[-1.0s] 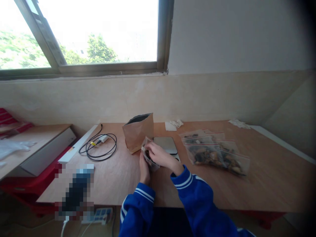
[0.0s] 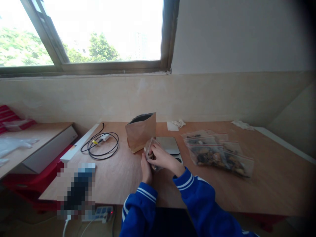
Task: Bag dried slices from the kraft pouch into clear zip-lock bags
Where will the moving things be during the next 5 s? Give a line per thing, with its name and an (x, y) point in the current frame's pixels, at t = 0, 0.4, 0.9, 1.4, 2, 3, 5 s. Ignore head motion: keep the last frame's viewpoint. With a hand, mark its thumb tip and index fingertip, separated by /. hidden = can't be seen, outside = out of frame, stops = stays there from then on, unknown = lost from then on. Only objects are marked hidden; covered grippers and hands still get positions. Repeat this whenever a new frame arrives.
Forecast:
handful of dark dried slices: hidden hidden (151, 157) (152, 156) (150, 155) (151, 146) (138, 118)
right hand: (148, 159)/(149, 156) (148, 158)/(144, 151) (148, 162)/(146, 153) (148, 161)/(145, 154) (146, 160)/(145, 156) (152, 148)/(150, 144) (142, 119)/(141, 121)

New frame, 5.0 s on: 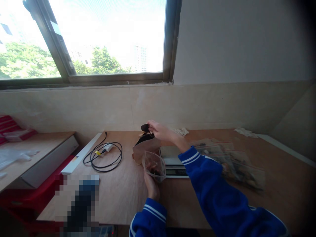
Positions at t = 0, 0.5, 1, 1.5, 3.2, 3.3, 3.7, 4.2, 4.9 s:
handful of dark dried slices: hidden hidden hidden hidden hidden hidden (157, 178) (156, 172) (153, 166)
right hand: (149, 129)/(148, 130) (151, 128)/(148, 129) (149, 131)/(145, 134) (143, 133)/(147, 134) unknown

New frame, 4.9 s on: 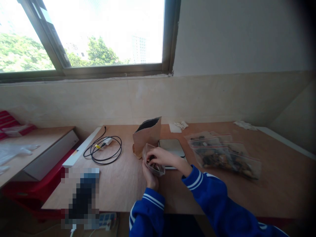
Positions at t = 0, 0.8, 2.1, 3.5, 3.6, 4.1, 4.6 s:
handful of dark dried slices: (152, 158) (154, 147) (149, 117) (152, 124) (152, 124) (151, 128) (152, 125)
right hand: (150, 164)/(146, 164) (151, 150)/(148, 151) (148, 116)/(145, 116) (149, 125)/(146, 125) (149, 125)/(146, 126) (155, 126)/(146, 130) (150, 126)/(145, 125)

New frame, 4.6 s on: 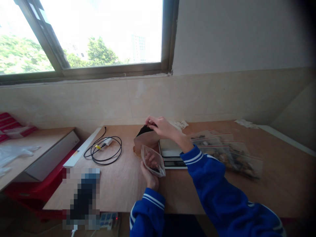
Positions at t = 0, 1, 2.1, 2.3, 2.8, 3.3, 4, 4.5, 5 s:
clear zip-lock bag: (153, 161) (154, 162) (155, 162) (157, 162) (157, 161) (157, 162) (157, 161) (158, 160) (165, 159)
pinch of dark dried slices: hidden (153, 167) (156, 161) (156, 126) (156, 118) (159, 117) (156, 122) hidden hidden
left hand: (145, 159)/(150, 154) (145, 159)/(151, 155) (145, 159)/(151, 155) (144, 159)/(152, 156) (144, 159)/(153, 156) (144, 159)/(152, 155) (144, 158)/(152, 155) (146, 158)/(153, 154) (156, 163)/(154, 157)
right hand: (150, 126)/(144, 125) (153, 173)/(151, 171) (154, 166)/(152, 168) (154, 129)/(151, 130) (153, 119)/(152, 120) (155, 117)/(154, 117) (151, 122)/(151, 123) (156, 125)/(154, 120) (167, 139)/(168, 148)

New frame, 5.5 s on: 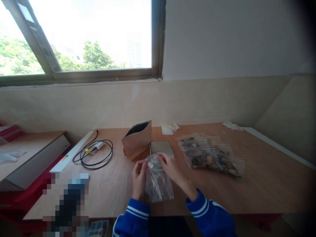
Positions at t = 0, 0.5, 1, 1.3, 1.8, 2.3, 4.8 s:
clear zip-lock bag: (158, 179) (139, 172) (138, 177) (137, 170) (127, 174) stops
clear zip-lock bag: (202, 158) (202, 158) (205, 158) (207, 159) (190, 182) (168, 165) (141, 165)
left hand: (147, 163)/(147, 163) (133, 157)/(133, 157) (131, 171)/(132, 168) (135, 179)/(139, 173) (172, 182)/(171, 176) (174, 181)/(173, 179) unknown
right hand: (158, 157)/(157, 158) (162, 179)/(161, 183) (193, 163)/(192, 161) (203, 160)/(202, 159) (196, 169)/(194, 168) (173, 171)/(173, 180) (141, 164)/(138, 156)

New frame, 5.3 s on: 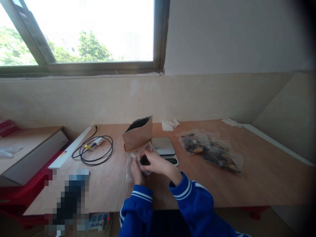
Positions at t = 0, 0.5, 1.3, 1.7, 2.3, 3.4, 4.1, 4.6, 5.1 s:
clear zip-lock bag: (143, 163) (143, 162) (141, 157) (142, 157) (142, 157) (142, 157) (143, 157) (143, 153) (145, 155)
handful of brown dried slices: (145, 160) (144, 158) (145, 110) (144, 117) (142, 118) (140, 117) hidden hidden hidden
right hand: (143, 167)/(140, 159) (143, 164)/(139, 160) (142, 110)/(140, 107) (141, 118)/(141, 115) (139, 118)/(138, 116) (138, 117)/(137, 116) (137, 124)/(138, 126) (146, 118)/(145, 117) (149, 168)/(143, 160)

